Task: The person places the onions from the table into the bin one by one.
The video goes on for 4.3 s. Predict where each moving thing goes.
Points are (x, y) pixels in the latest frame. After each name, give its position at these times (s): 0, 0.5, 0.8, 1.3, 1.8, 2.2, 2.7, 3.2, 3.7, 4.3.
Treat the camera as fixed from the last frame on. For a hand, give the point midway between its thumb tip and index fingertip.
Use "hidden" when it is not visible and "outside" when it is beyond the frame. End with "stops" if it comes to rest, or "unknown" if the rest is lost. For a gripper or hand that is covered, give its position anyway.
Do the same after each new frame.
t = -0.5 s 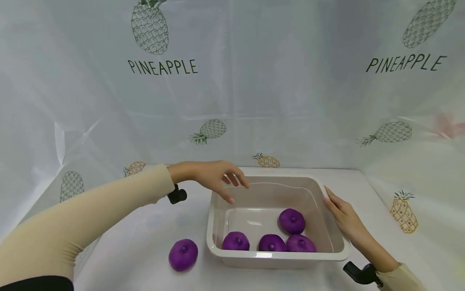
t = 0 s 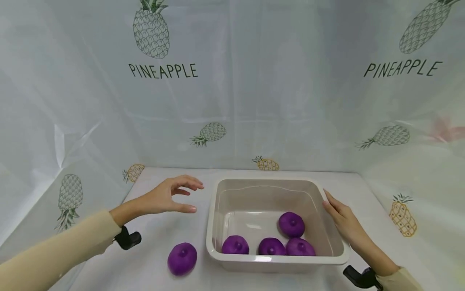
purple onion: (182, 259) (182, 259) (182, 259) (181, 261) (180, 259) (174, 253) (166, 228) (185, 198) (225, 187) (258, 197)
left hand: (198, 201) (183, 240) (182, 260) (183, 269) (182, 267) (176, 258) (168, 232) (189, 202) (230, 191) (263, 204)

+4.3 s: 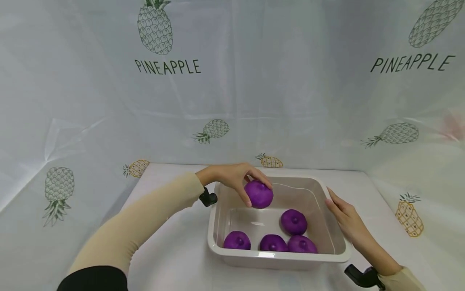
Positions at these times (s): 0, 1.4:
purple onion: (259, 193) (269, 222)
left hand: (264, 200) (269, 228)

